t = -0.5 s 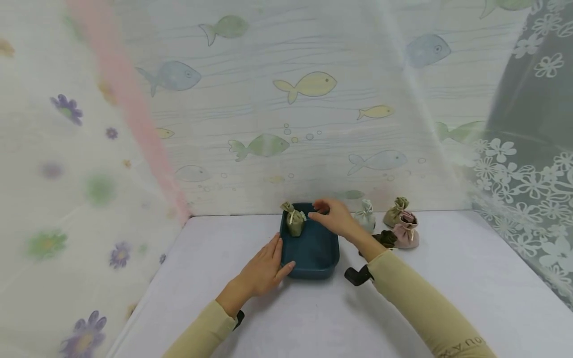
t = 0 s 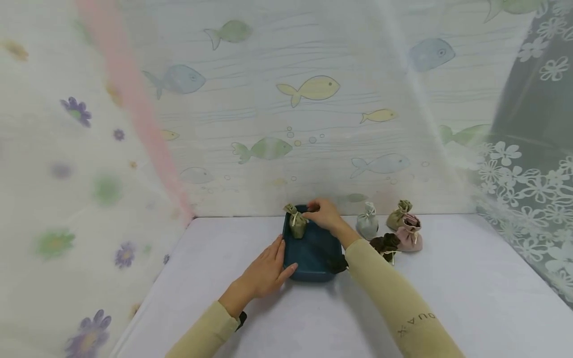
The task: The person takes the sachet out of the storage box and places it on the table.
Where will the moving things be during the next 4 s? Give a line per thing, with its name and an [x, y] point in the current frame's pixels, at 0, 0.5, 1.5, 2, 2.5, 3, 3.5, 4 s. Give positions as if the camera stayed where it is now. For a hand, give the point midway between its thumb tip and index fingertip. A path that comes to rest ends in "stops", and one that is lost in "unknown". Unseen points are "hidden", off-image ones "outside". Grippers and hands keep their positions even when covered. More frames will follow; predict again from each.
olive green drawstring sachet: [297, 225] [297, 225] [299, 222] [310, 232] [330, 249] [361, 272] [410, 287] [422, 274]
right hand: [302, 210] [294, 215] [298, 210] [307, 220] [326, 236] [358, 259] [405, 273] [421, 263]

